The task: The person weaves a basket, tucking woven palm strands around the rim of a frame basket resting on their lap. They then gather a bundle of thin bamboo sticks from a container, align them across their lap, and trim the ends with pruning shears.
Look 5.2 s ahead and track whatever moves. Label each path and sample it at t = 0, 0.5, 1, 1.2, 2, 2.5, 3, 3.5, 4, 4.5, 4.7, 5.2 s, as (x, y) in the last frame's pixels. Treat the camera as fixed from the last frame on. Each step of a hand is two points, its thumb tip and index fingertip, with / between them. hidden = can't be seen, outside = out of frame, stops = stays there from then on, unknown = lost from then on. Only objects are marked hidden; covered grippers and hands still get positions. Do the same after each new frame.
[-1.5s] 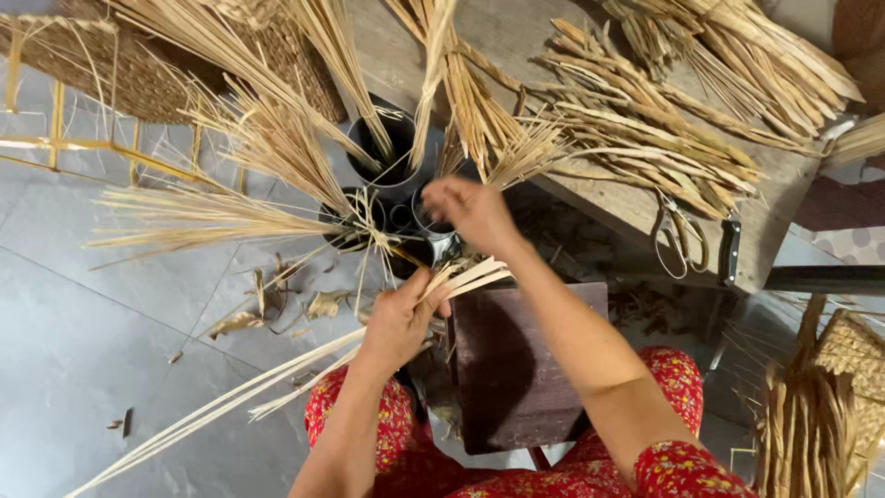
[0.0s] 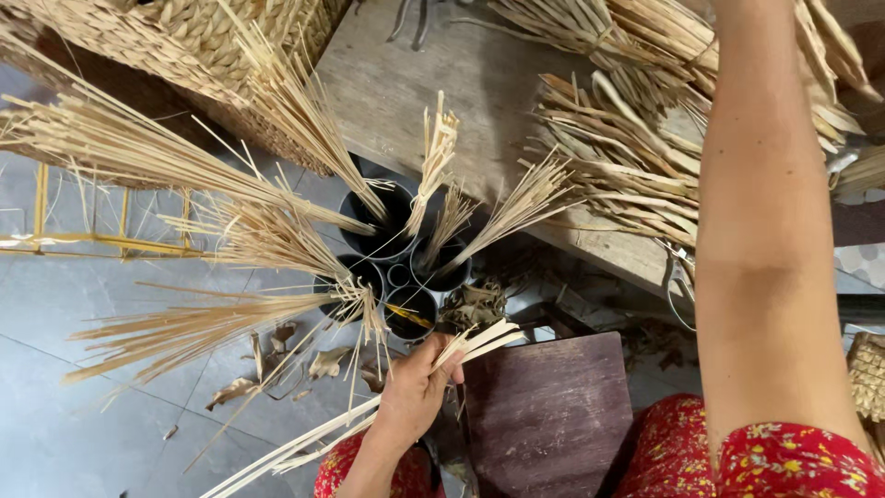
bundle of thin bamboo sticks: (387, 398) (383, 386) (388, 394) (398, 425) outside outside outside outside outside outside outside outside
grey-handled pruning shears: (412, 14) outside (463, 5) (569, 66) outside outside outside hidden outside outside outside outside
left hand: (460, 354)/(458, 352) (456, 341)/(452, 338) (464, 349)/(462, 340) (487, 370)/(482, 359) outside outside outside outside outside outside outside outside

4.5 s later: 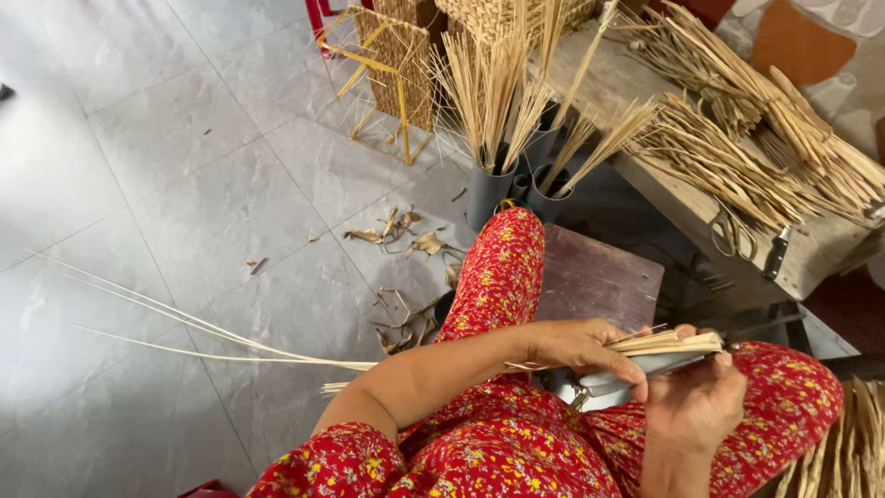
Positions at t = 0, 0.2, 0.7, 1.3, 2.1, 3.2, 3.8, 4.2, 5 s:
bundle of thin bamboo sticks: (526, 362) (530, 362) (523, 360) (569, 354) (597, 368) (564, 345) (568, 339) stops
grey-handled pruning shears: (698, 360) (713, 355) (733, 348) (709, 332) (724, 344) (782, 418) (724, 443) (730, 427) (725, 398)
left hand: (637, 378)/(639, 393) (648, 375)/(649, 387) (642, 370)/(653, 363) (644, 350)/(651, 344) (661, 364)/(663, 350) (653, 346)/(647, 345) (644, 334)/(639, 335) (646, 338)/(633, 335) (650, 353)/(639, 338)
right hand: (724, 358)/(700, 337) (736, 362)/(706, 346) (749, 368)/(731, 353) (726, 353)/(721, 328) (747, 354)/(728, 332) (776, 459)/(738, 370) (687, 474)/(716, 412) (704, 447)/(737, 395) (705, 422)/(736, 370)

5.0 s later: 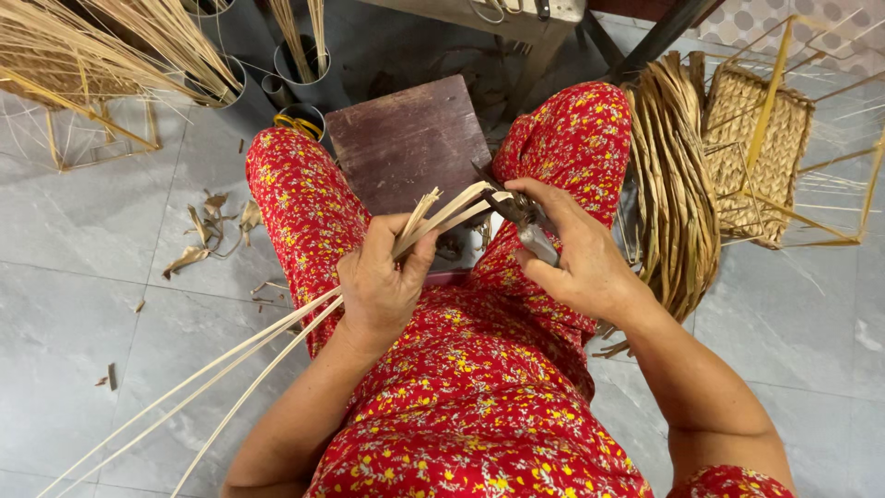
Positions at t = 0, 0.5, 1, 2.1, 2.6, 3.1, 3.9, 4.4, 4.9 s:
bundle of thin bamboo sticks: (348, 288) (349, 292) (348, 287) (351, 278) (351, 280) (354, 283) (361, 285) (338, 267) (344, 299)
grey-handled pruning shears: (523, 219) (530, 219) (525, 219) (511, 208) (511, 209) (511, 210) (505, 198) (529, 190) (513, 189)
left hand: (433, 230)/(414, 223) (434, 231)/(418, 225) (417, 225)/(403, 219) (417, 208)/(398, 208) (417, 212)/(398, 210) (422, 215)/(405, 213) (424, 211)/(406, 211) (390, 186)/(375, 193) (419, 217)/(413, 218)
right hand: (521, 256)/(516, 183) (528, 255)/(521, 185) (528, 254)/(521, 190) (509, 250)/(507, 181) (508, 248)/(504, 182) (512, 245)/(509, 188) (509, 227)/(505, 175) (522, 211)/(521, 163) (503, 230)/(503, 165)

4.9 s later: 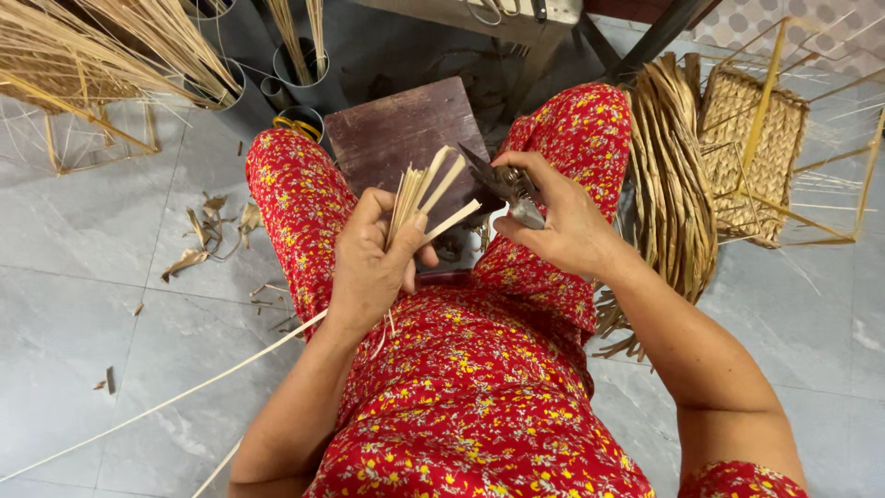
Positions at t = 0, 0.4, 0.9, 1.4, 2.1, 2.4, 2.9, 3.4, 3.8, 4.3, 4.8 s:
bundle of thin bamboo sticks: (346, 297) (346, 300) (345, 302) (348, 299) (351, 296) (351, 298) (348, 288) (346, 284) (351, 282) (365, 293) (353, 290)
grey-handled pruning shears: (513, 187) (503, 187) (504, 184) (504, 189) (500, 186) (494, 181) (488, 172) (486, 169) (486, 166) (495, 174) (517, 161)
left hand: (420, 215)/(414, 216) (432, 225)/(422, 223) (427, 221)/(423, 223) (431, 223)/(425, 226) (431, 221)/(427, 222) (430, 219)/(426, 223) (422, 207)/(422, 209) (414, 196)/(420, 203) (419, 199)/(423, 206) (432, 211)/(435, 210) (418, 201)/(428, 209)
right hand: (503, 227)/(502, 163) (493, 226)/(491, 161) (490, 222)/(494, 161) (491, 220)/(493, 165) (503, 214)/(493, 161) (493, 205)/(484, 161) (489, 192)/(480, 148) (487, 191)/(478, 143) (481, 186)/(477, 144) (492, 186)/(482, 151) (504, 195)/(499, 140)

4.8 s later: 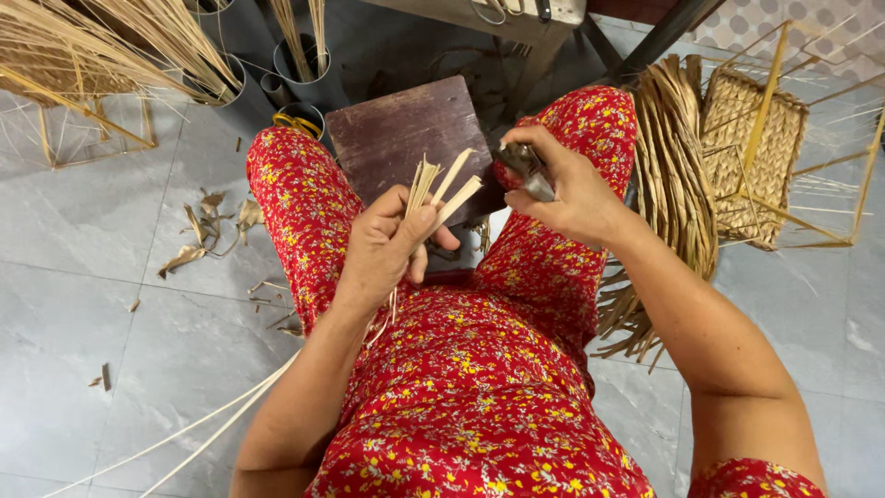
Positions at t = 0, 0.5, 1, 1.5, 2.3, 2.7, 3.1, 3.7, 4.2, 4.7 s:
bundle of thin bamboo sticks: (359, 295) (351, 289) (352, 285) (354, 286) (341, 283) (340, 262) (323, 230) (331, 206) (336, 204) (337, 209)
grey-handled pruning shears: (526, 166) (504, 169) (499, 172) (500, 173) (524, 162) (524, 118) (485, 137) (472, 131) (484, 120) (471, 141)
left hand: (426, 206)/(436, 213) (434, 216)/(437, 215) (436, 219)/(433, 220) (438, 220)/(435, 222) (405, 202)/(416, 206) (410, 189)/(417, 190) (395, 162)/(401, 161) (409, 151)/(414, 151) (413, 151)/(411, 147) (423, 162)/(414, 157)
right hand: (512, 200)/(508, 145) (493, 203)/(488, 144) (485, 203)/(481, 149) (491, 203)/(485, 152) (494, 185)/(494, 144) (508, 136)/(494, 115) (466, 172)/(454, 106) (470, 163)/(451, 102) (463, 153)/(451, 98) (465, 169)/(450, 107)

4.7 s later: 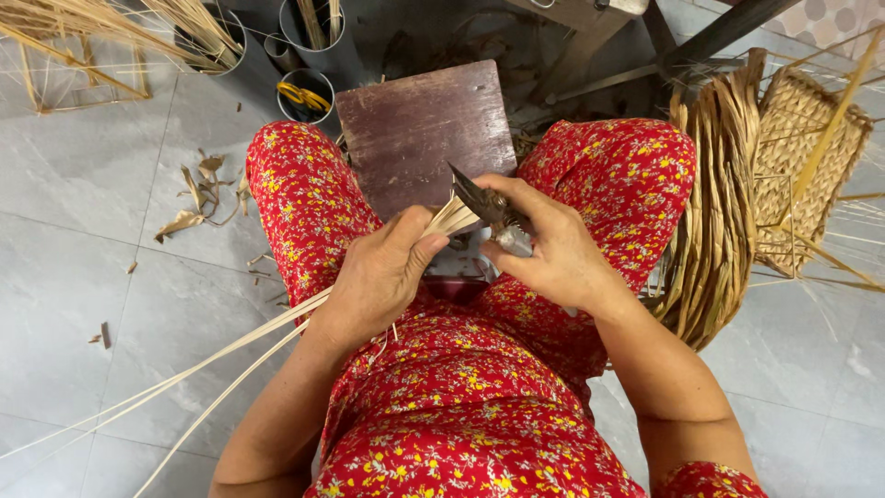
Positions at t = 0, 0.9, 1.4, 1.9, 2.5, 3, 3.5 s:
bundle of thin bamboo sticks: (342, 289) (341, 282) (337, 284) (335, 286) (327, 291) (334, 282) (305, 300)
grey-handled pruning shears: (503, 220) (530, 196) (514, 219) (510, 219) (535, 194) (514, 195) (529, 193)
left hand: (444, 240)/(434, 226) (444, 233)/(451, 211) (442, 248)/(451, 234) (439, 250)/(447, 239) (435, 244)/(442, 230) (444, 221)/(428, 224) (456, 237)/(456, 233)
right hand: (492, 249)/(483, 178) (500, 234)/(495, 161) (509, 258)/(490, 193) (506, 256)/(492, 197) (503, 232)/(496, 164) (475, 229)/(483, 156) (476, 223)/(496, 165)

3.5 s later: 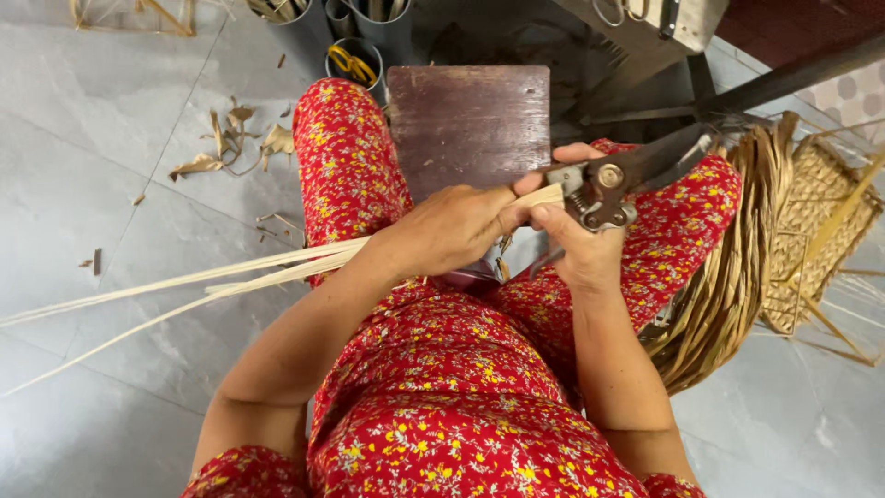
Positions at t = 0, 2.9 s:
grey-handled pruning shears: (597, 187) (485, 317)
left hand: (520, 214)/(515, 213) outside
right hand: (538, 206)/(568, 154) (484, 359)/(467, 298)

